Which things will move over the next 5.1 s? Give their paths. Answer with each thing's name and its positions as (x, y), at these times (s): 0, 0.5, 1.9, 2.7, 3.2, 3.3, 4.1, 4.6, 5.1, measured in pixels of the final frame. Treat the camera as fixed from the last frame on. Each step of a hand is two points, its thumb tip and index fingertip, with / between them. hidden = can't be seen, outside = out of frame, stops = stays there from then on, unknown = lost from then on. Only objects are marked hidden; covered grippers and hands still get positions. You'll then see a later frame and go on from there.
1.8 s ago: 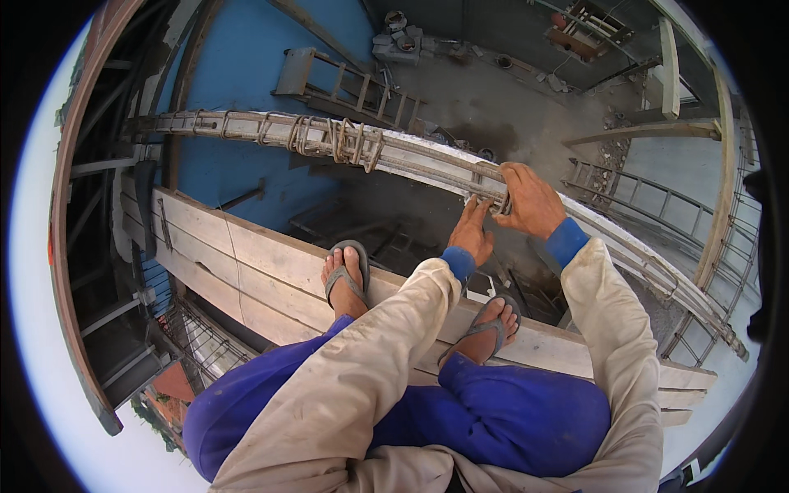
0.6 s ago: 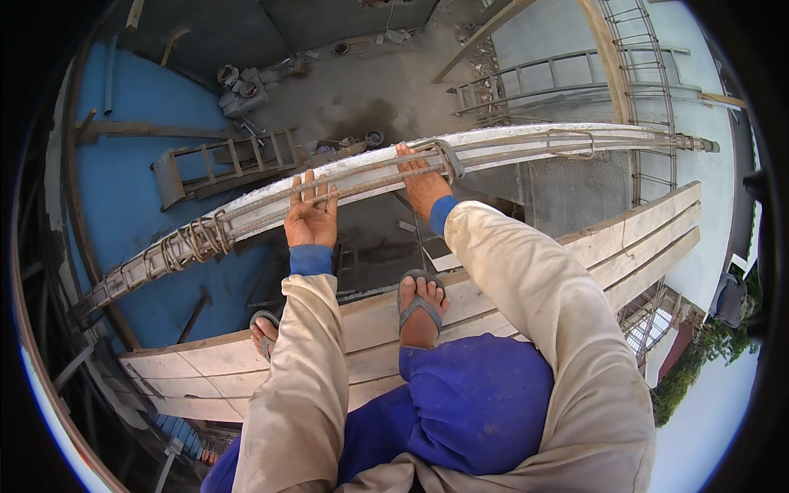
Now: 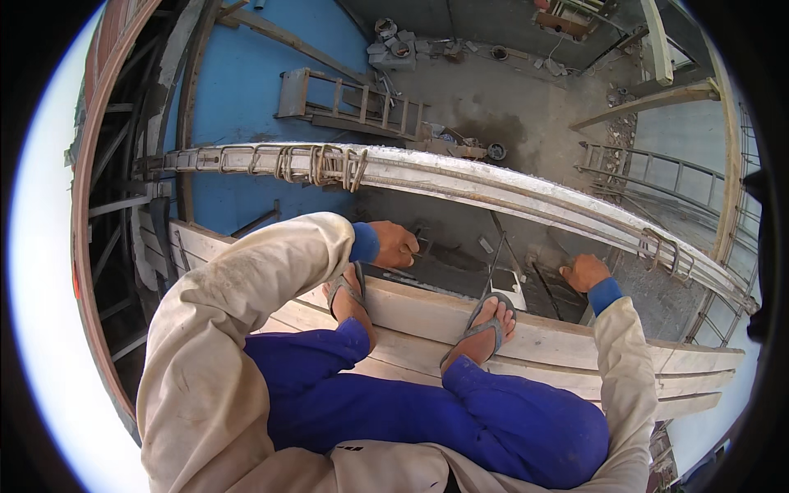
large bunch of steel stirrups: (328, 166) (342, 166) (325, 165) (357, 170) (369, 175) (367, 174) (376, 173) (379, 169) (393, 171)
bundle of long rebar rods: (450, 181) (415, 176) (372, 166) (405, 175) (455, 182) (461, 182) (418, 180) (425, 185) (405, 175)
left hand: (406, 261)/(409, 250) (316, 186)/(303, 176) (329, 183)/(314, 173) (323, 159)/(331, 151) (345, 165)/(359, 157) (348, 162)/(359, 154) (319, 152)/(335, 143) (328, 152)/(348, 150) (366, 198)/(357, 172)
right hand: (566, 275)/(579, 266) (527, 240)/(536, 194) (320, 184)/(326, 141) (373, 207)/(390, 194) (381, 204)/(395, 207) (381, 201)/(398, 196) (383, 168)/(389, 177) (375, 172)/(381, 183) (398, 182)/(422, 170)

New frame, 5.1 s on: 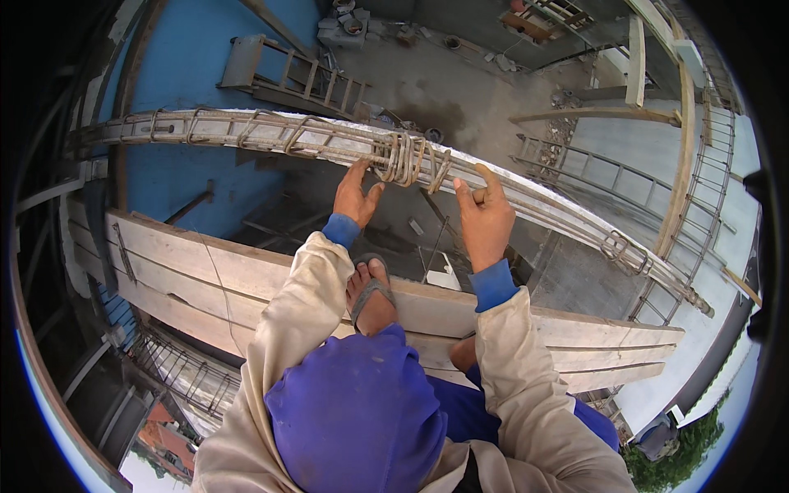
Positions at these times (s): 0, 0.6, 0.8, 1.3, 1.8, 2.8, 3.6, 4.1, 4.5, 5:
large bunch of steel stirrups: (401, 160) (401, 160) (400, 160) (406, 160) (405, 158) (399, 159) (399, 157) (399, 157) (481, 182) (604, 239)
bundle of long rebar rods: (456, 175) (463, 178) (467, 178) (457, 177) (480, 182) (456, 174) (452, 172) (469, 178) (451, 170) (390, 164)
left hand: (376, 188)/(365, 158) (389, 182)/(384, 135) (378, 187)/(374, 139) (364, 177)/(367, 141) (343, 133)/(345, 113) (332, 149)/(340, 143) (333, 149)/(340, 134) (341, 153)/(339, 136) (343, 156)/(341, 135) (350, 159)/(349, 147)
right hand: (452, 182)/(470, 172) (506, 206)/(517, 174) (579, 250)/(599, 221) (427, 191)/(425, 134) (408, 194)/(421, 133) (409, 195)/(423, 133) (526, 216)/(541, 183) (400, 200)/(407, 130) (481, 204)/(492, 166) (590, 247)/(606, 231)

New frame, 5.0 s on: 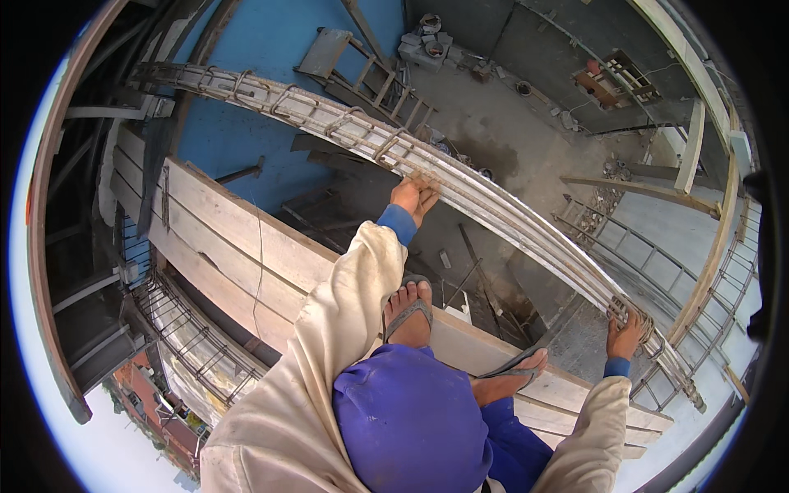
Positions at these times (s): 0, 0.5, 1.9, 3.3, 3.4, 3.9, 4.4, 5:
bundle of long rebar rods: (462, 197) (460, 180) (464, 179) (469, 183) (469, 185) (470, 182) (474, 186) (502, 219)
rectangular steel stirrup: (387, 145) (354, 128) (366, 128) (371, 129) (372, 130) (364, 132) stops
rectangular steel stirrup: (348, 126) (348, 126) (298, 99) (306, 110) stops
left hand: (423, 181)/(423, 169) (334, 131)/(340, 128) (300, 98)/(289, 87) (367, 142)/(368, 124) (368, 142)/(369, 124) (345, 145)/(328, 127) (400, 174)/(398, 164) (401, 175)/(399, 166)
right hand: (614, 320)/(631, 308) (534, 250)/(557, 215) (538, 249)/(556, 223) (536, 246)/(555, 224) (535, 246)/(554, 223) (535, 247)/(554, 224) (535, 246)/(553, 223) (387, 175)/(406, 130)

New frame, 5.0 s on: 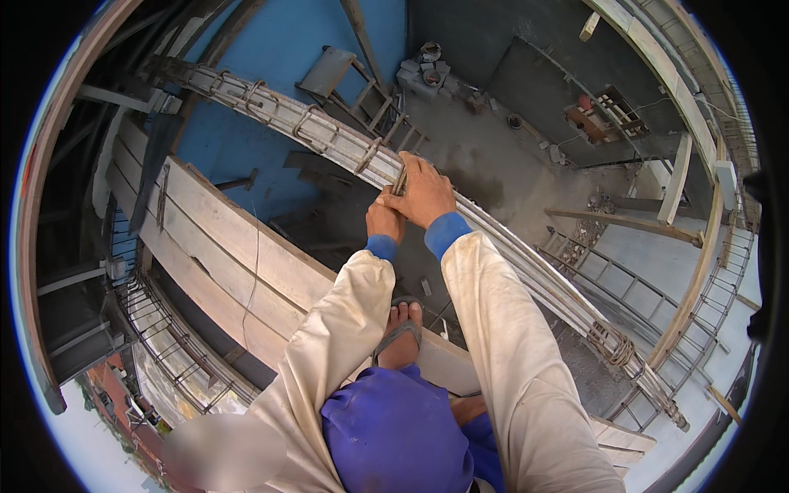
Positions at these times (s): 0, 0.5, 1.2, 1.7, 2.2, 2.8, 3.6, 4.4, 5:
bundle of long rebar rods: (462, 210) (462, 210) (462, 210) (462, 210) (462, 210) (462, 210) (462, 210) (503, 253) (490, 246)
rectangular steel stirrup: (399, 180) (437, 199) stops
rectangular steel stirrup: hidden hidden (608, 335) (605, 336) (600, 330) (575, 316) (581, 317) (580, 318) (534, 279)
left hand: (398, 200)/(398, 191) (421, 217)/(422, 213) (400, 236)/(399, 211) (422, 256)/(428, 239) (429, 273)/(439, 260) (426, 269)/(434, 260) (415, 265)/(421, 255) (475, 236)/(477, 227) (474, 236)/(477, 222)
right hand: (387, 199)/(408, 157) (422, 215)/(445, 178) (603, 335)/(616, 342) (593, 333)/(601, 335) (591, 331)/(607, 337) (561, 313)/(558, 319) (566, 330)/(594, 299) (571, 330)/(594, 299) (527, 298)/(546, 263)

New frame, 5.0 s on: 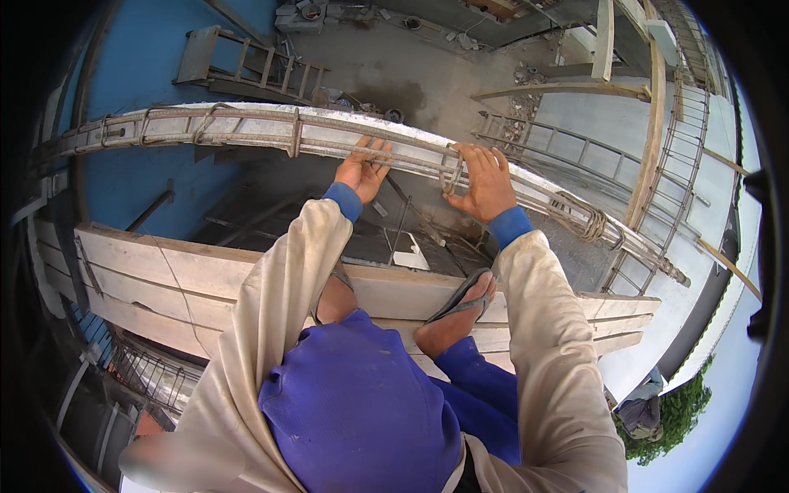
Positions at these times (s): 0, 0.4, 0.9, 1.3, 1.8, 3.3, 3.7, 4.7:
bundle of long rebar rods: (401, 150) (384, 144) (387, 143) (389, 145) (407, 147) (407, 147) (406, 151) (501, 181)
rectangular steel stirrup: (451, 170) (411, 158) (408, 155) (409, 158) (407, 151) stops
rectangular steel stirrup: hidden hidden hidden hidden hidden (554, 206) (505, 184) (490, 176)
left hand: (369, 147)/(370, 131) (374, 151)/(374, 132) (356, 151)/(357, 132) (355, 153)/(357, 139) (297, 186)/(305, 171) (436, 250)/(436, 235) (395, 289)/(394, 276) (403, 273)/(404, 260)
right hand: (454, 194)/(460, 148) (414, 180)/(416, 127) (408, 178)/(412, 122) (405, 182)/(413, 122) (430, 176)/(431, 119) (531, 222)/(554, 194) (491, 200)/(505, 159) (518, 220)/(522, 208)

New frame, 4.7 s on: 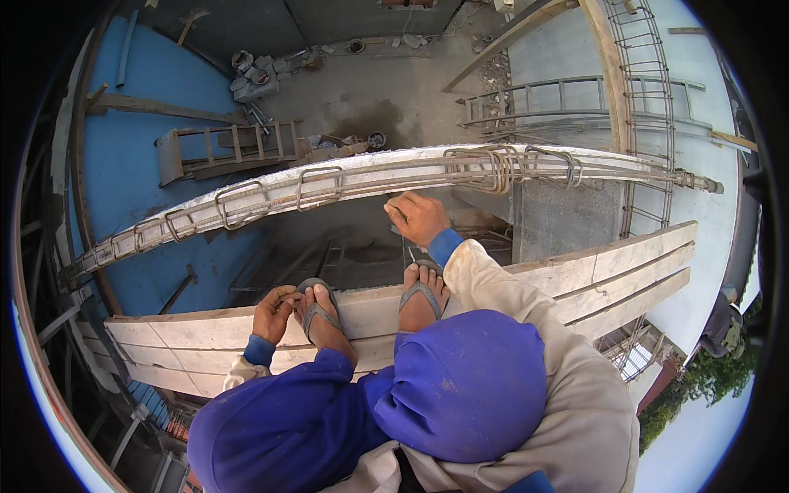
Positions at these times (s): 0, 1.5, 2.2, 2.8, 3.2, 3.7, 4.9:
left hand: (291, 301)/(294, 290) (327, 242)/(334, 230) (404, 195)/(410, 150) (352, 203)/(351, 168) (392, 301)/(387, 264) (452, 199)/(455, 162) (413, 181)/(416, 144)
right hand: (391, 210)/(394, 195) (414, 196)/(413, 140) (515, 254)/(521, 236) (566, 197)/(583, 166) (584, 184)/(587, 156) (583, 195)/(585, 174) (592, 185)/(594, 155)

